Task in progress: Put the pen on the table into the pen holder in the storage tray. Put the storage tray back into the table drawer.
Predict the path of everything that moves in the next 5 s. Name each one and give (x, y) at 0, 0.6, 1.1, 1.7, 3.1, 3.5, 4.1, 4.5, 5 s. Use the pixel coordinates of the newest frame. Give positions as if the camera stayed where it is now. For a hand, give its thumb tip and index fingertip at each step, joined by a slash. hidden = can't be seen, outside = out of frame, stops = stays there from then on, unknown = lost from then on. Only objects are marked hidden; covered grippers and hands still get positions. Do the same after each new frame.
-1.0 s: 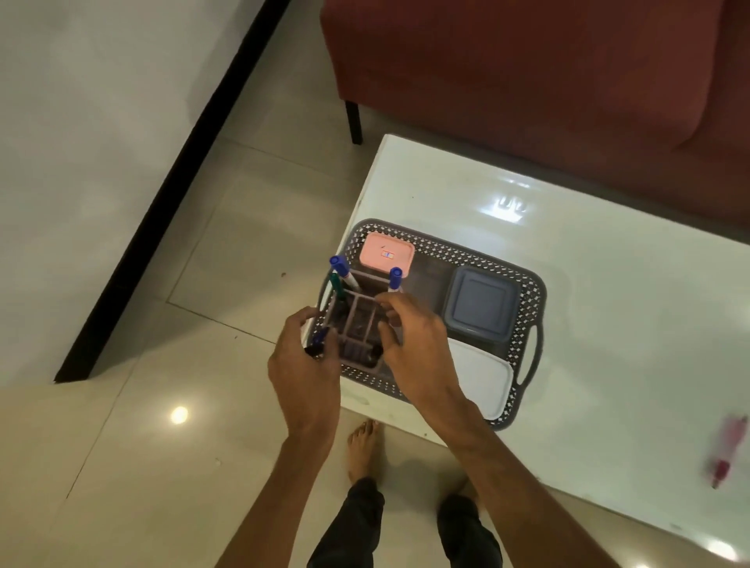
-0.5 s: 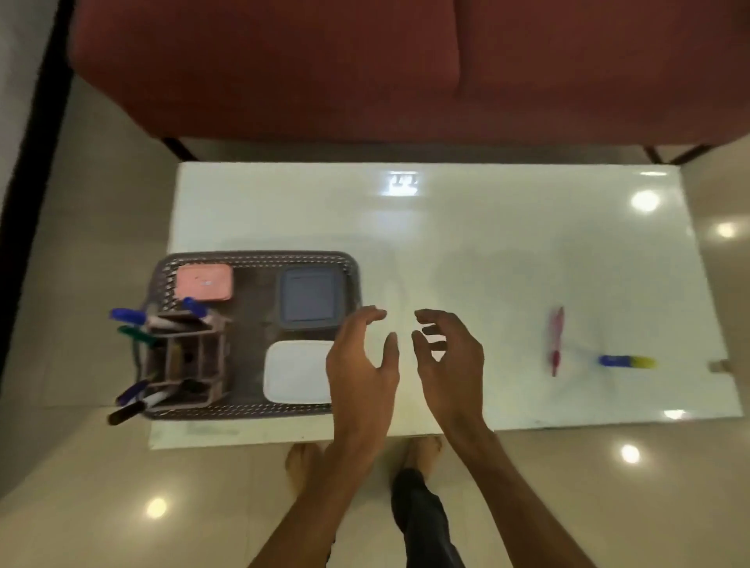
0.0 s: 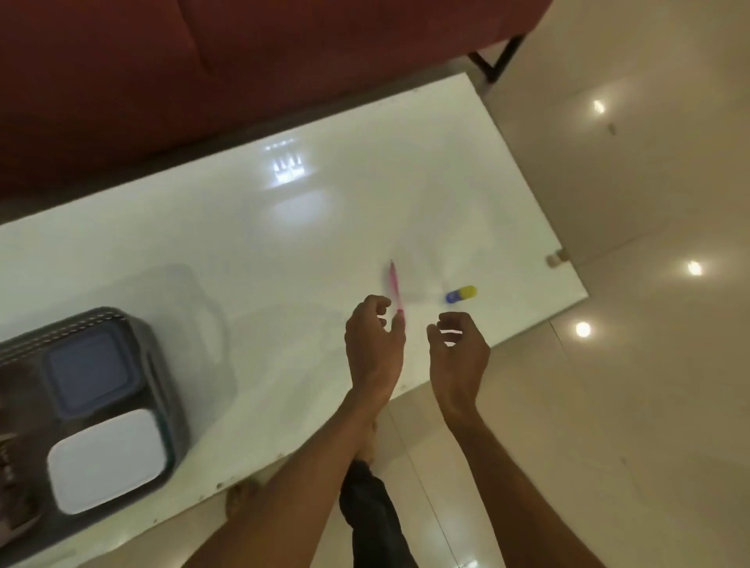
pink pen: (396, 289) (378, 286) (104, 360) outside outside outside outside outside (179, 536)
blue marker with yellow cap: (461, 294) (448, 291) (186, 340) outside outside outside outside outside (196, 543)
gray perforated storage tray: (47, 439) (47, 439) (47, 439) (47, 439) (47, 439) (39, 440) outside outside (236, 502)
left hand: (402, 311)/(391, 303) (386, 292)/(375, 292) (108, 368)/(87, 358) outside outside outside outside outside outside
right hand: (433, 325)/(441, 319) (434, 290)/(436, 290) (171, 347)/(169, 337) outside (138, 394)/(158, 368) (118, 404)/(142, 388) outside/(140, 548) outside (276, 548)/(268, 526)

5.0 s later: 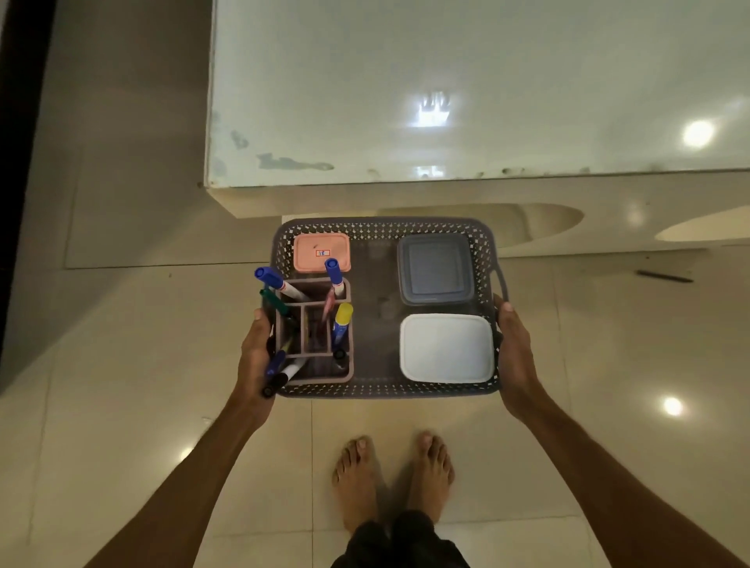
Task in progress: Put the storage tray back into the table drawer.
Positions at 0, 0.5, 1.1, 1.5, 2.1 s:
pink pen: (329, 305) (341, 252) (347, 234) hidden hidden
blue marker with yellow cap: (341, 322) (351, 266) (354, 246) (351, 220) hidden
gray perforated storage tray: (384, 308) (381, 259) (383, 240) (380, 227) hidden
left hand: (367, 441)/(350, 419) (295, 254)/(317, 256) (291, 283)/(310, 277) (291, 241)/(306, 240) (322, 201)/(319, 207)
right hand: (508, 302)/(481, 292) (468, 252)/(450, 251) (464, 277)/(451, 281) (452, 231)/(442, 231) (446, 189)/(441, 186)

